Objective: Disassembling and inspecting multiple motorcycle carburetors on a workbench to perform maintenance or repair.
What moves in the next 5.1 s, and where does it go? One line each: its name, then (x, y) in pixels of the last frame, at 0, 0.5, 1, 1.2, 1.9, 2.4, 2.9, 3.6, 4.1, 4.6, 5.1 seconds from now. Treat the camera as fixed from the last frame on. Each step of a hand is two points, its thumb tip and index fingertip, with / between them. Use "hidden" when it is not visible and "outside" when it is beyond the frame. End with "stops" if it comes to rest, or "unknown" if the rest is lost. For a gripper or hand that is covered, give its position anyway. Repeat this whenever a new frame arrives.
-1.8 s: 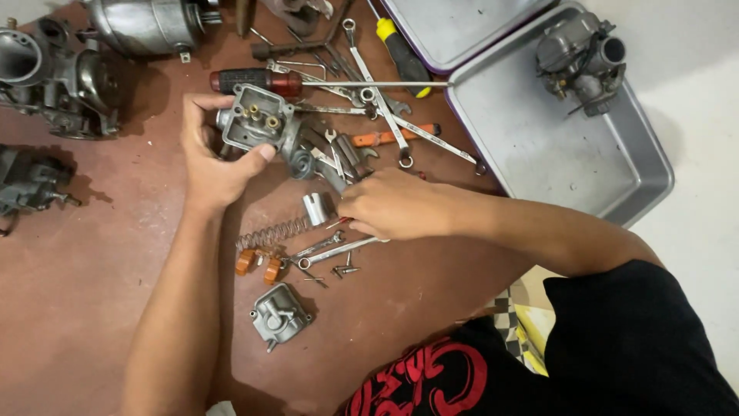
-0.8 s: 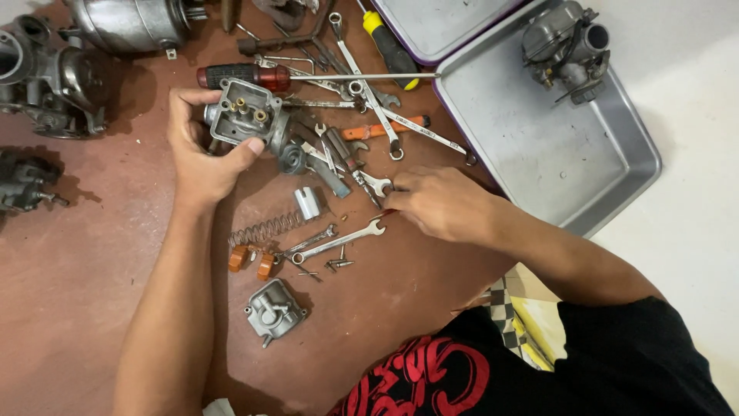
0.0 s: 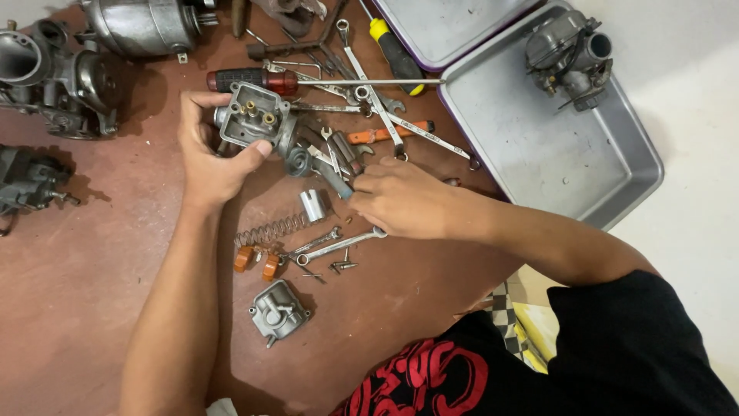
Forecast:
small open-ended wrench: (333, 151) (333, 151) (333, 151) (333, 151) (330, 144) (328, 132) (324, 128) (296, 111) (281, 113) (271, 121) (322, 114)
silver open-ended wrench: (322, 156) (322, 156) (353, 175) (344, 172) (363, 178) stops
right hand: (359, 210)/(370, 206) (350, 192)/(361, 182) (364, 162)/(351, 154) (363, 174)/(344, 161) (330, 150)/(346, 132) (331, 145)/(341, 136) (319, 122)/(313, 114) (297, 116)/(285, 100) (281, 120)/(266, 105) (271, 122)/(262, 105) (311, 90)/(304, 66)

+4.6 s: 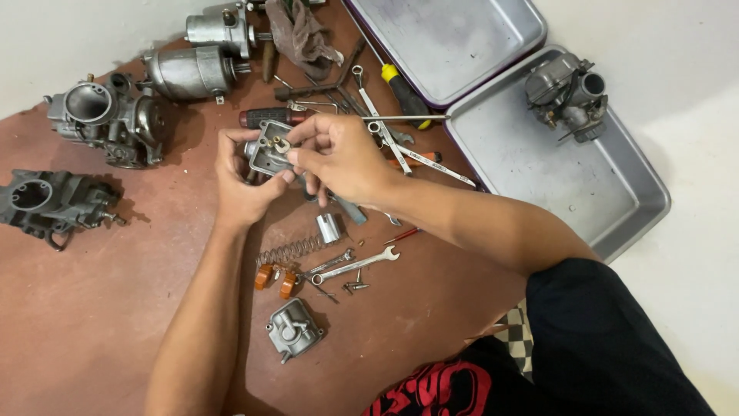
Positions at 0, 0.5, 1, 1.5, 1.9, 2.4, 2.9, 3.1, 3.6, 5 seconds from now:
small open-ended wrench: (294, 154) (339, 147) (339, 136) (334, 145) (330, 160) (333, 144) (322, 151) (317, 156) (304, 163) (296, 149)
right hand: (295, 155)/(288, 140) (330, 126)/(325, 107) (345, 127)/(363, 110) (339, 149)/(333, 135) (337, 166)/(334, 163) (334, 152)/(322, 142) (322, 153)/(311, 142) (321, 161)/(309, 146) (304, 178)/(297, 144) (305, 160)/(280, 130)

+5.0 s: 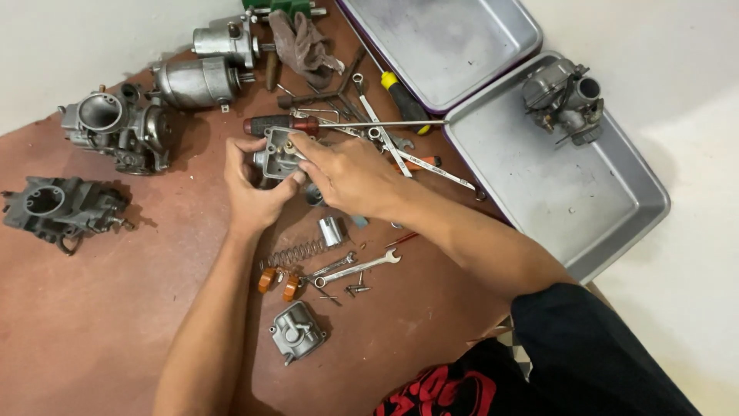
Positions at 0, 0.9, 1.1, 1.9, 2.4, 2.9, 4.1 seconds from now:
open carburetor body: (283, 157) (289, 163) (288, 159) (291, 163) (292, 161) (289, 159) (291, 138)
small open-ended wrench: (300, 154) (294, 138) (302, 133) (268, 135) (267, 170) (307, 172) hidden
left hand: (306, 171)/(263, 143) (300, 180)/(265, 146) (290, 179)/(260, 148) (297, 188)/(268, 150) (299, 186)/(270, 150) (302, 180)/(269, 141) (296, 181)/(276, 147)
right hand: (308, 164)/(284, 135) (287, 131)/(309, 151) (281, 92)/(292, 114) (160, 90)/(186, 109) (199, 235)/(194, 232) (316, 243)/(299, 243) (149, 196)/(150, 201)

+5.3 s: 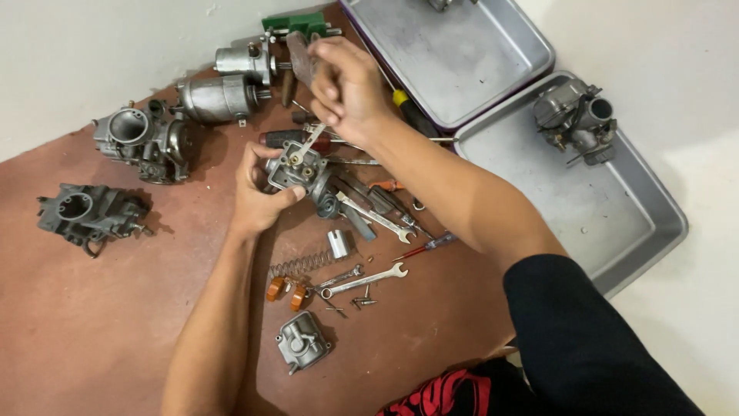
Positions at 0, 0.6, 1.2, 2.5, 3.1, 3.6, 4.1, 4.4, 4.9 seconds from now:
open carburetor body: (300, 171) (301, 163) (295, 174) (302, 175) (298, 167) (293, 169) (284, 170) (299, 170) (295, 177)
small open-ended wrench: (313, 138) (308, 150) (303, 164) (299, 156) (307, 177) (312, 171) (299, 154) (291, 144) hidden
right hand: (320, 48)/(310, 53) (242, 220)/(243, 227) (318, 133)/(314, 148) (298, 114)/(279, 116) (319, 249)/(305, 233) (307, 215)/(304, 207) (293, 167)/(294, 158) (228, 91)/(222, 73) (279, 166)/(310, 151)

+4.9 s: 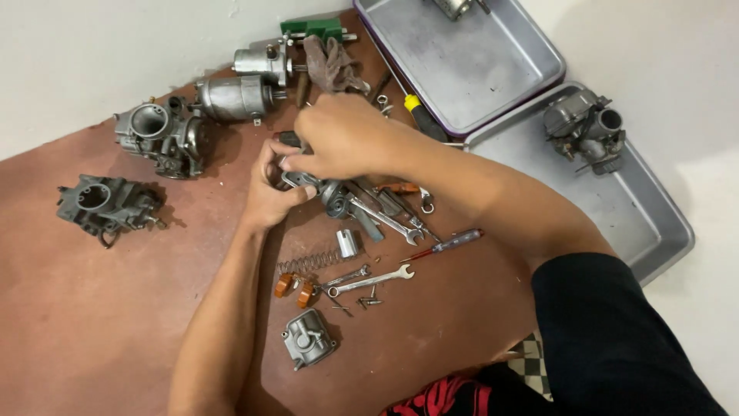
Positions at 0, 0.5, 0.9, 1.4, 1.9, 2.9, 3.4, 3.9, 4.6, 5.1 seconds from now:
open carburetor body: (307, 179) (306, 177) (306, 175) (312, 167) (304, 159) (299, 150) stops
long brass jet tube: hidden hidden hidden (342, 177) (346, 189) (330, 183) (323, 192) (317, 180) (321, 181) (325, 181)
tiny brass jet: (378, 259) (378, 259) (378, 259) (378, 259) (378, 259) (378, 259) (378, 259) hidden hidden (349, 183)
left hand: (315, 191)/(295, 152) (315, 191)/(293, 153) (315, 190)/(294, 153) (287, 172)/(291, 141) (282, 169)/(259, 122) (327, 198)/(297, 165) (332, 194)/(323, 183) (319, 182)/(317, 175) (322, 183)/(319, 177) (326, 184)/(324, 179)
right hand: (293, 167)/(323, 154) (316, 171)/(323, 166) (314, 149)/(312, 153) (356, 177)/(344, 173) (358, 186)/(344, 180) (340, 185)/(333, 175) (335, 187)/(330, 188) (381, 244)/(374, 240) (361, 214)/(366, 211) (351, 181)/(342, 173)

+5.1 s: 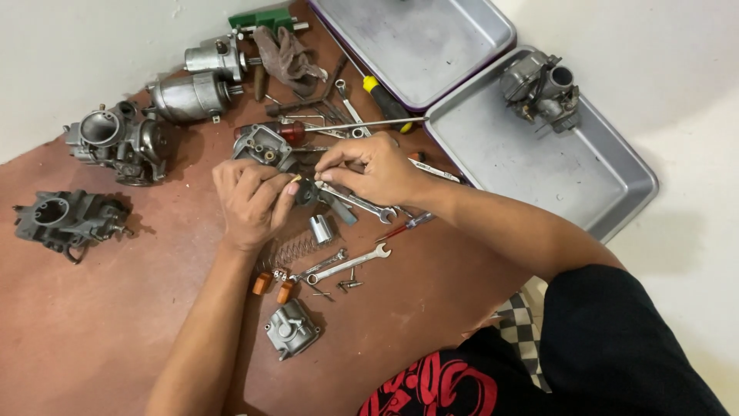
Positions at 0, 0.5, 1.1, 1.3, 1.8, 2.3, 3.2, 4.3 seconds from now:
right hand: (321, 175)/(311, 169) (321, 172)/(307, 167) (311, 178)/(301, 173) (308, 180)/(301, 175) (308, 181)/(302, 174) (311, 178)/(305, 172) (312, 174)/(308, 175) (312, 175)/(320, 187)

